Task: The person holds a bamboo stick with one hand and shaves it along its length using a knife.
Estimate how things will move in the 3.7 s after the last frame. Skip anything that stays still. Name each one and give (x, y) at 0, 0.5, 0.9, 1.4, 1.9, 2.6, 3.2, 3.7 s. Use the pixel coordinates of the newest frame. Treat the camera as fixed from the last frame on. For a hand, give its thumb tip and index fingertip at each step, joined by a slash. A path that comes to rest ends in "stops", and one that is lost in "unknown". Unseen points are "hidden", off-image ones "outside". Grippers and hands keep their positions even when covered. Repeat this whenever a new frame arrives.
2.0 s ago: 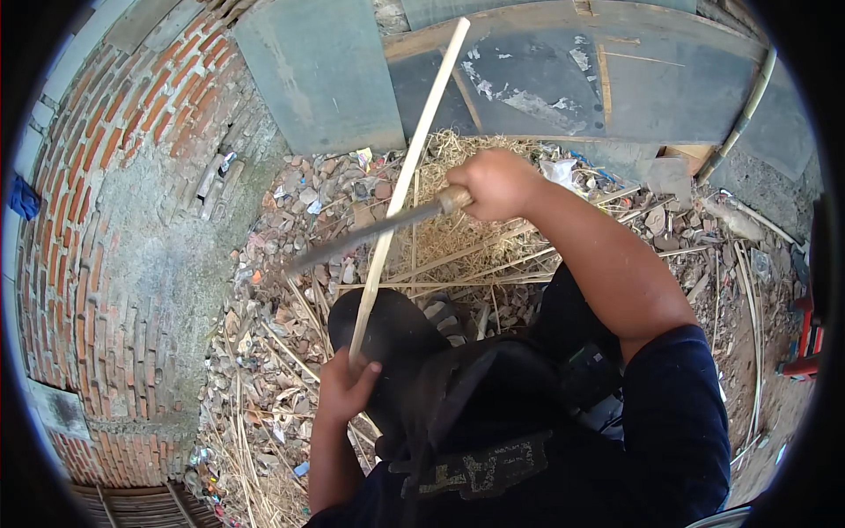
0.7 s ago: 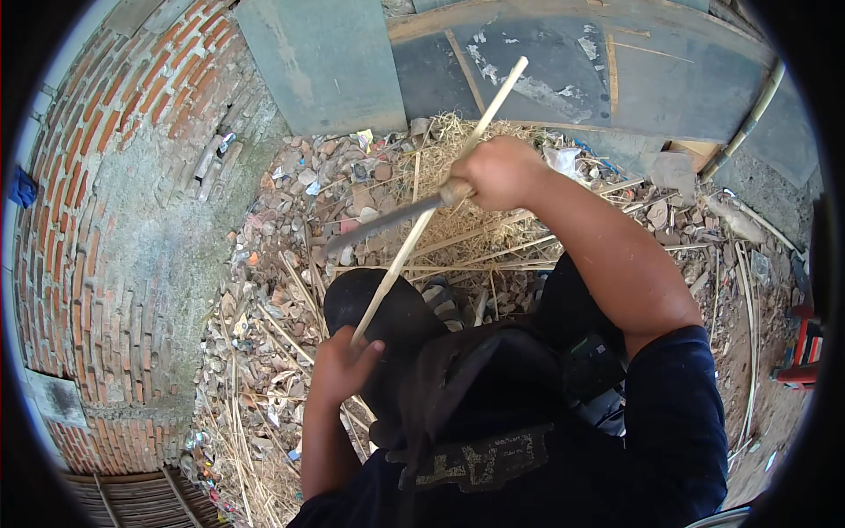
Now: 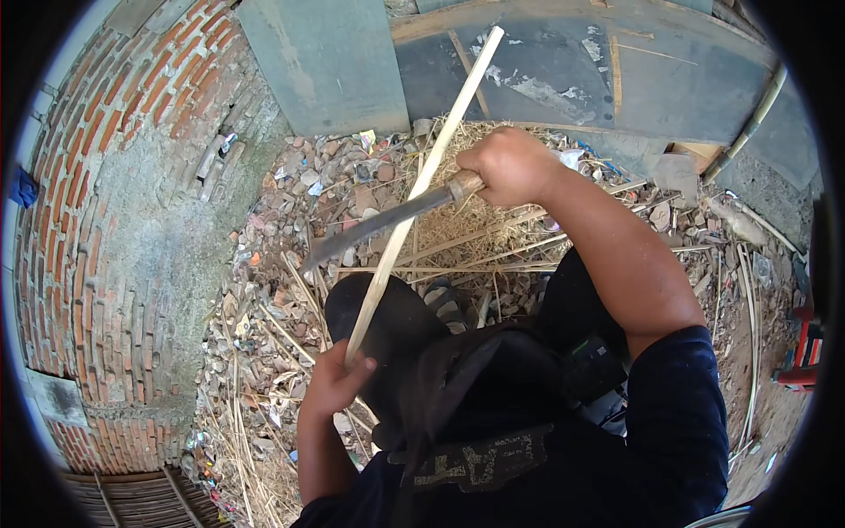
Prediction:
bamboo stick: (417, 194) (398, 233) (396, 225) (392, 223) (390, 222) (396, 225) (404, 220) (405, 225)
long knife with wooden handle: (400, 214) (402, 238) (394, 221) (391, 226) (392, 194) (396, 235) (404, 195) (396, 210)
left hand: (373, 359)/(359, 365) (346, 382)/(355, 407) (347, 381)/(356, 405) (345, 380)/(355, 403) (345, 379)/(356, 400) (346, 378)/(356, 402) (352, 375)/(364, 397) (357, 374)/(369, 395)
right hand: (485, 184)/(479, 174) (478, 198)/(475, 192) (475, 199)/(471, 192) (468, 201)/(463, 193) (473, 191)/(467, 184) (474, 202)/(467, 195) (491, 184)/(483, 182) (484, 197)/(479, 186)

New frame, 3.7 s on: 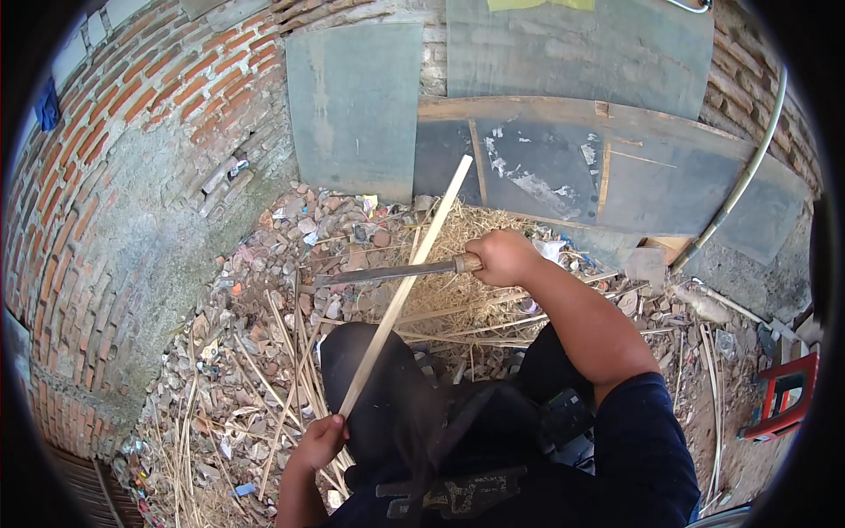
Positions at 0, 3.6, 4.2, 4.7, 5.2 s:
bamboo stick: (405, 286) (427, 275) (424, 274) (416, 286) (423, 279)
long knife with wooden handle: (403, 271) (404, 227) (403, 217) (399, 225) (389, 242)
right hand: (481, 271)/(478, 261) (446, 270)/(450, 259) (446, 268)/(448, 253) stops

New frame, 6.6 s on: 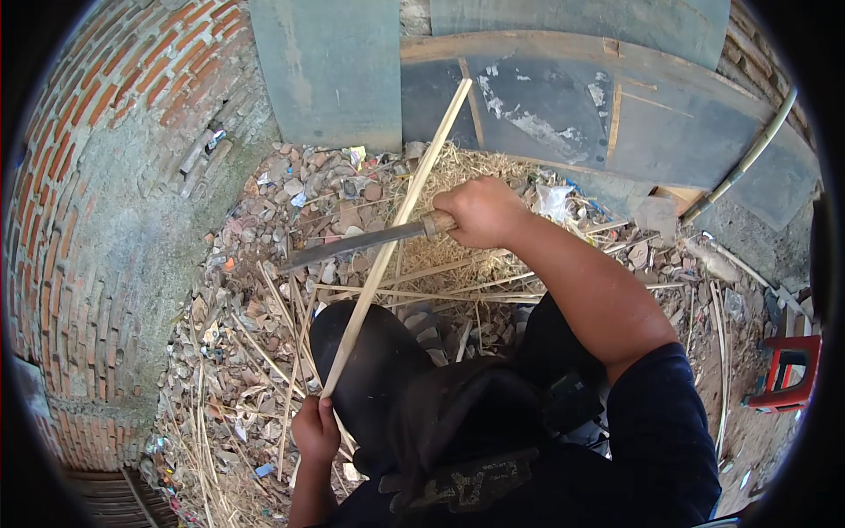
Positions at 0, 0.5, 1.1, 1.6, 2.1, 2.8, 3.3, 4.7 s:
bamboo stick: (395, 234) (398, 220) (361, 212) (378, 220) (384, 226) (386, 233) (380, 233) (400, 231)
long knife with wooden handle: (376, 238) (382, 224) (369, 246) (376, 260) (387, 241) (391, 221) (379, 221) (415, 174)
right hand: (459, 230)/(451, 216) (457, 215)/(453, 203) (453, 236)/(444, 219) (460, 238)/(449, 226) (469, 222)/(460, 211) (472, 218)/(466, 207) (470, 216)/(462, 202) (496, 180)/(497, 166)

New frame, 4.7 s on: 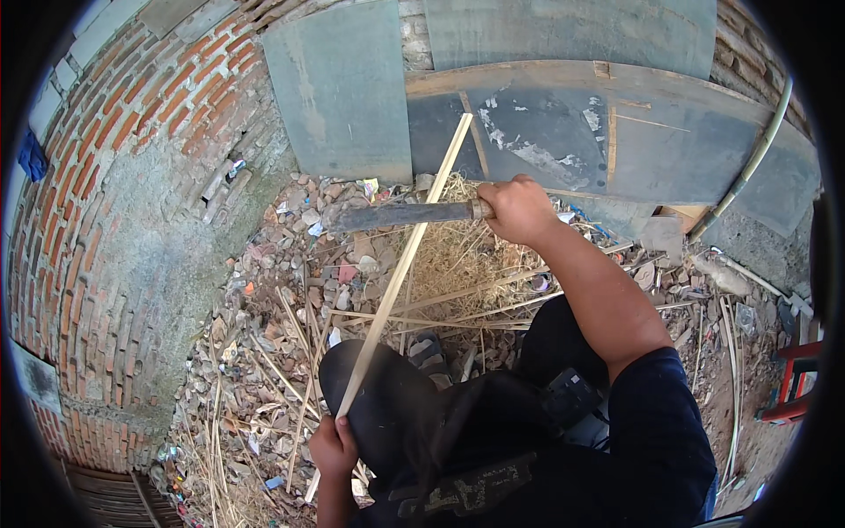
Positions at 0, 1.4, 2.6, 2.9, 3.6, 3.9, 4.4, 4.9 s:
bamboo stick: (404, 264) (385, 257) (380, 263) (391, 256) (382, 263) (402, 271) (392, 266) (389, 269)
long knife with wooden handle: (415, 213) (416, 225) (391, 247) (393, 257) (397, 224) (394, 281) (394, 255) (412, 204)
right hand: (489, 215)/(490, 202) (459, 257)/(459, 250) (463, 252)/(460, 243) (464, 255)/(460, 248) (459, 245)/(461, 238) (461, 261)/(461, 250) (464, 254)/(461, 244) (467, 236)/(469, 228)

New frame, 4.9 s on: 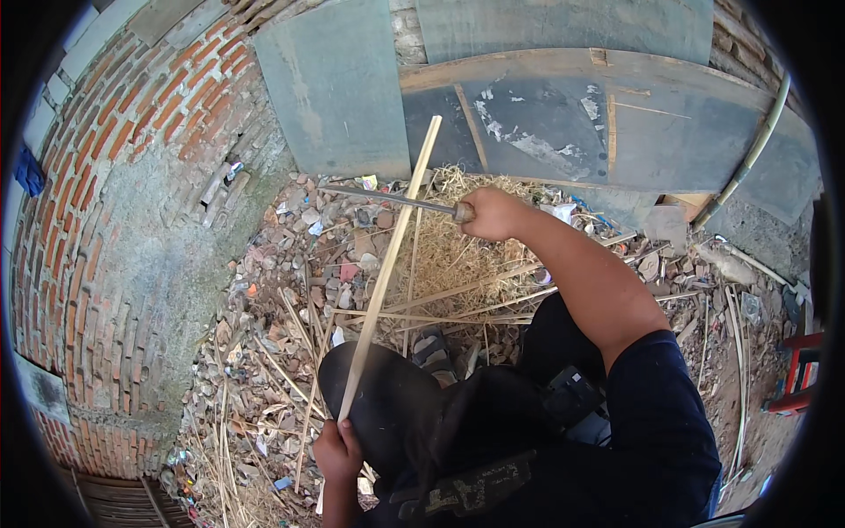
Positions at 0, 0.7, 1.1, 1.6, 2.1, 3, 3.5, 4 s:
bamboo stick: (387, 267) (390, 264) (391, 265) (399, 272) (389, 271) (404, 278) stops
long knife with wooden handle: (407, 201) (403, 204) (402, 208) (399, 265) (394, 239) (390, 282) (385, 282) (392, 272)
right hand: (465, 231)/(467, 223) (466, 230)/(467, 217) (466, 226)/(464, 221) (470, 253)/(462, 247) (460, 252)/(458, 246) (463, 259)/(459, 253) (457, 260)/(457, 254) (459, 254)/(461, 248)

